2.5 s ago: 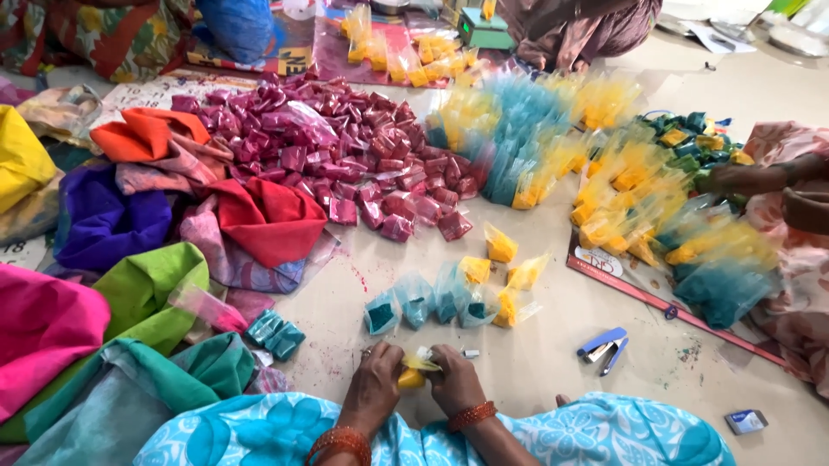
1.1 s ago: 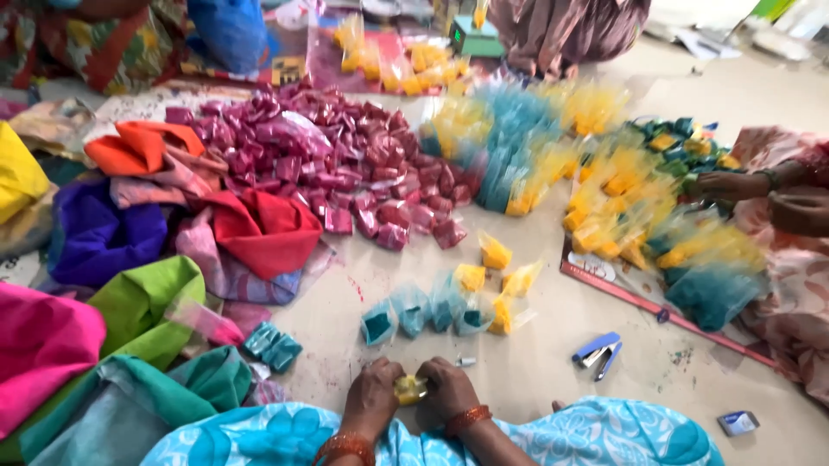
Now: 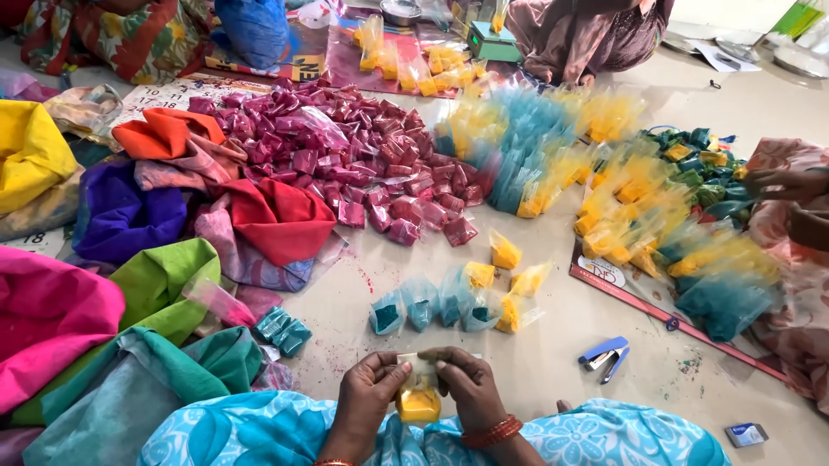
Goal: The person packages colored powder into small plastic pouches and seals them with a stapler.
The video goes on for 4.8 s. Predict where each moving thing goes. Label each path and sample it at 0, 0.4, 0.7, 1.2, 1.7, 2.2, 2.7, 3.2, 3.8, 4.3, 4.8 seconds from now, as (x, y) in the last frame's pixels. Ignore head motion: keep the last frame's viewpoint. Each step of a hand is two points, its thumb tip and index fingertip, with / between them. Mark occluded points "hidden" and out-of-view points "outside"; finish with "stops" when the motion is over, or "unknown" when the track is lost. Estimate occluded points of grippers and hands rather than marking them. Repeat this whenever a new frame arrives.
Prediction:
yellow powder pouch: (418, 400) (419, 403) (419, 400) (418, 396) (419, 393) (422, 386) (425, 378) (424, 379) (422, 379) (420, 379) (359, 350)
blue stapler: (606, 356) (606, 356) (606, 356) (606, 356) (606, 356) (606, 356) (606, 356) (589, 355) (444, 367) (427, 370) (546, 363)
left hand: (405, 367)/(407, 361) (412, 376)/(414, 369) (402, 374)/(408, 366) (407, 375)/(412, 369) (412, 373)/(418, 371) (416, 377)/(420, 368) (419, 378)/(416, 377) (411, 381)/(410, 381) (418, 382)/(415, 383) (422, 388)/(421, 383) (348, 353)/(346, 354)
right hand: (440, 367)/(427, 358) (436, 372)/(432, 362) (436, 372)/(433, 366) (438, 378)/(433, 368) (438, 378)/(436, 373) (437, 376)/(432, 361) (437, 379)/(438, 374) (603, 371)/(584, 338) (440, 399)/(436, 362) (436, 390)/(432, 367) (476, 388)/(468, 344)

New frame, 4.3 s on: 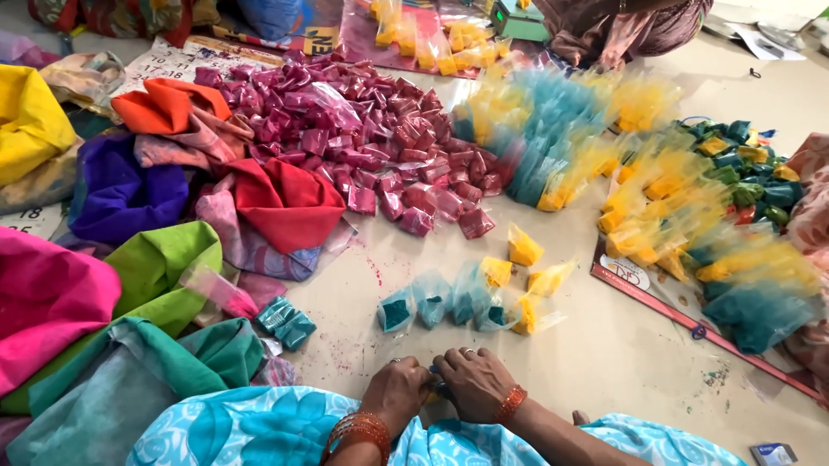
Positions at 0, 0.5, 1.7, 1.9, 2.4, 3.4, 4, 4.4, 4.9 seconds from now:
yellow powder pouch: (429, 384) (365, 348) (315, 320) stops
blue stapler: (440, 383) (571, 378) (609, 387) stops
teal powder pouch: (395, 312) (395, 312) (445, 386) (445, 386) (460, 400) (448, 378) (443, 381) (428, 380) (440, 382)
left hand: (429, 389)/(428, 384) (353, 349)/(350, 349) (426, 355)/(447, 354) (430, 357)/(445, 351) (445, 378)/(454, 369) (443, 366)/(452, 356) (432, 361)/(449, 355) (414, 351)/(430, 344) (438, 360)/(447, 356)
right hand: (444, 393)/(441, 368) (488, 395)/(481, 346) (472, 357)/(476, 338) (476, 361)/(468, 332) (478, 365)/(485, 353) (470, 376)/(483, 357) (461, 391)/(474, 361) (466, 396)/(467, 379) (456, 398)/(462, 387)

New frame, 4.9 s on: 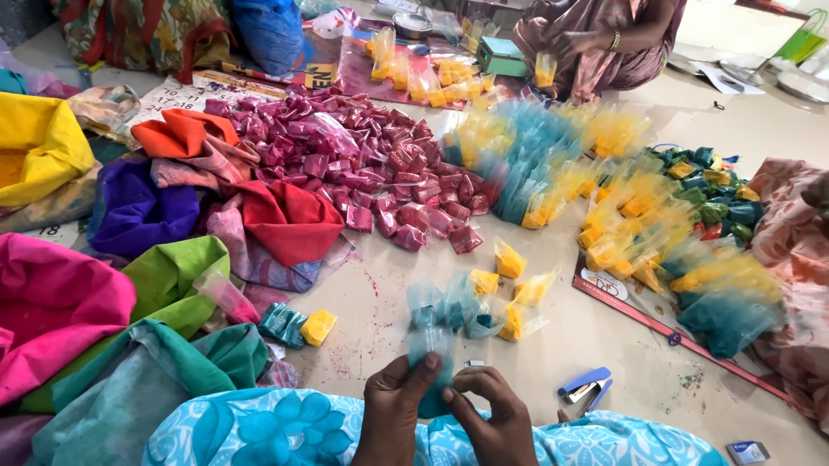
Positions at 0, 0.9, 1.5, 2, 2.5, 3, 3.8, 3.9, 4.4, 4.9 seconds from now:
left hand: (431, 360)/(439, 359) (415, 378)/(410, 369) (411, 380)/(406, 365) (398, 377)/(407, 368) (399, 387)/(410, 369) (398, 375)/(405, 366) (414, 377)/(417, 367) (422, 375)/(421, 369) (407, 351)/(411, 378) (414, 365)/(419, 367)
right hand: (448, 398)/(453, 388) (427, 376)/(433, 361) (431, 378)/(436, 373) (440, 374)/(433, 365) (441, 378)/(435, 369) (440, 376)/(436, 367) (428, 375)/(430, 370) (430, 369)/(432, 370) (440, 370)/(429, 357) (444, 362)/(430, 345)

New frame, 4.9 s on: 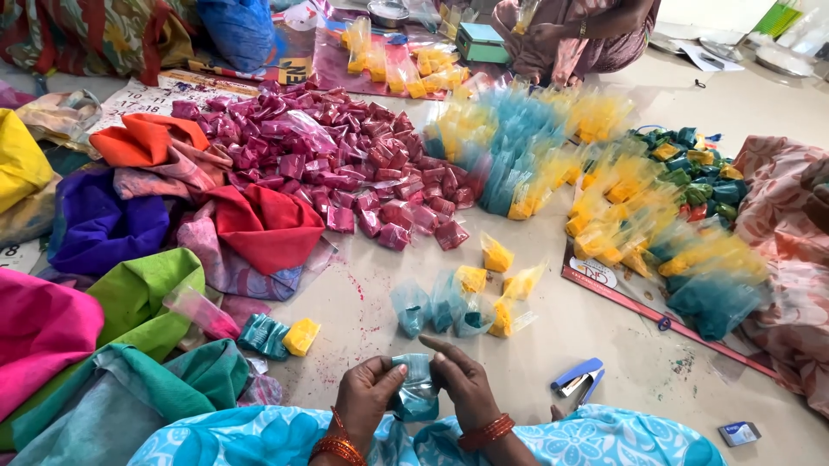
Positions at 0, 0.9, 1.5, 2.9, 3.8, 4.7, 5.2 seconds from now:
blue stapler: (579, 378) (579, 378) (579, 378) (579, 378) (579, 378) (434, 385) (417, 380)
left hand: (403, 367)/(409, 369) (391, 369)/(400, 358) (394, 372)/(399, 367) (391, 377)/(399, 365) (402, 384)/(403, 376) (404, 387)/(405, 381) (407, 390)/(407, 383)
right hand: (434, 364)/(419, 346) (429, 369)/(425, 365) (434, 374)/(430, 366) (426, 385)/(423, 379) (419, 383)/(423, 380) (448, 412)/(432, 372) (422, 398)/(418, 365)

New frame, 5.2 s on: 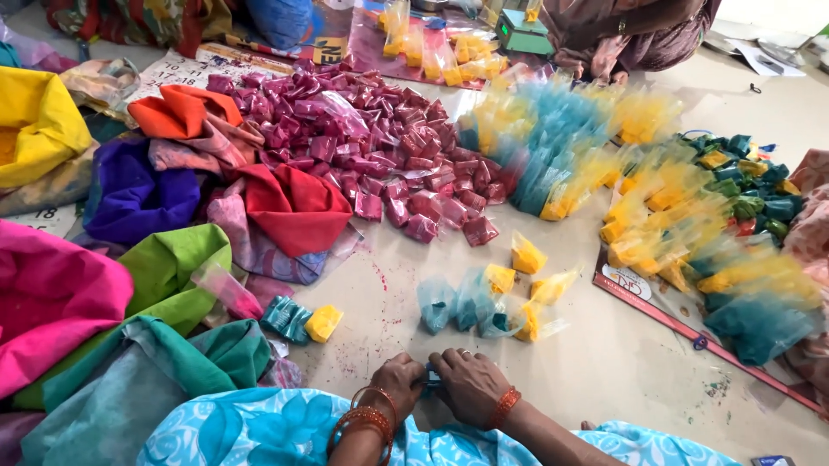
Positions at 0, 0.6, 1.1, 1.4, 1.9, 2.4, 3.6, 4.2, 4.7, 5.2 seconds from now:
blue stapler: (437, 377) (531, 394) (551, 407) stops
teal powder pouch: (426, 377) (356, 314) (352, 305) stops
teal powder pouch: (435, 308) (435, 308) (450, 289) (426, 373) (422, 378) (445, 380) (436, 368) (408, 378) (421, 373) (427, 386)
left hand: (421, 383)/(421, 376) (371, 343)/(373, 327) (416, 403)/(412, 395) (405, 423)/(398, 415) (387, 339)/(396, 349) (422, 347)/(446, 346) (350, 347)/(376, 341) (358, 348)/(394, 351) (386, 342)/(425, 332) (389, 341)/(440, 342)
right hand: (438, 394)/(436, 360) (498, 407)/(502, 367) (477, 277)/(473, 270) (432, 366)/(441, 353) (417, 372)/(434, 372) (485, 347)/(483, 354) (441, 373)/(448, 357) (433, 374)/(430, 379) (439, 351)/(454, 366) (464, 382)/(449, 375)

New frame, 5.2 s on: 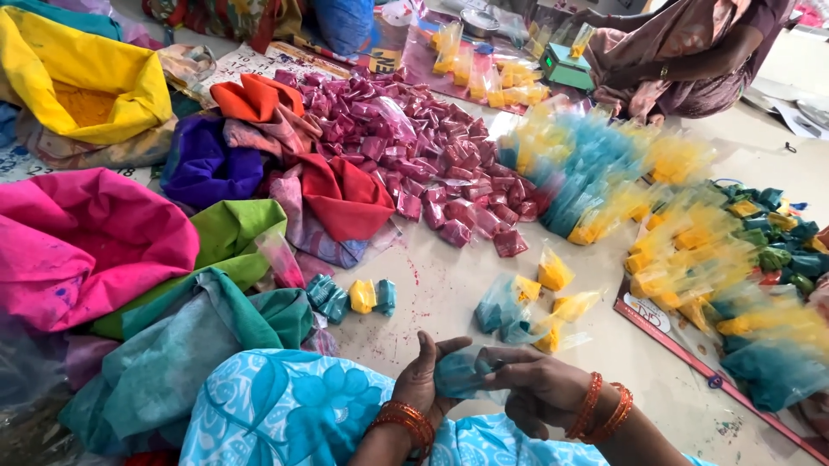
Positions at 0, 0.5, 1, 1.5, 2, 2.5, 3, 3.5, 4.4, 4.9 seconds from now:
teal powder pouch: (460, 373) (501, 347) (488, 338) (474, 362) (469, 376) (474, 389) (490, 410) (494, 408) (493, 381) (495, 382)
left hand: (420, 332)/(466, 341) (391, 335)/(410, 339) (389, 341)/(411, 350) (387, 345)/(410, 354) (401, 342)/(421, 350) (458, 362)/(467, 355) (476, 391)/(489, 385) (476, 385)/(480, 368) (481, 379)/(471, 365) (477, 371)/(472, 365)
right hand: (492, 376)/(476, 369) (509, 344)/(520, 339) (513, 333)/(514, 328) (491, 360)/(492, 356) (472, 368)/(485, 371) (507, 381)/(503, 348) (501, 375)/(510, 362) (498, 362)/(511, 354) (495, 352)/(510, 346) (496, 358)/(512, 352)

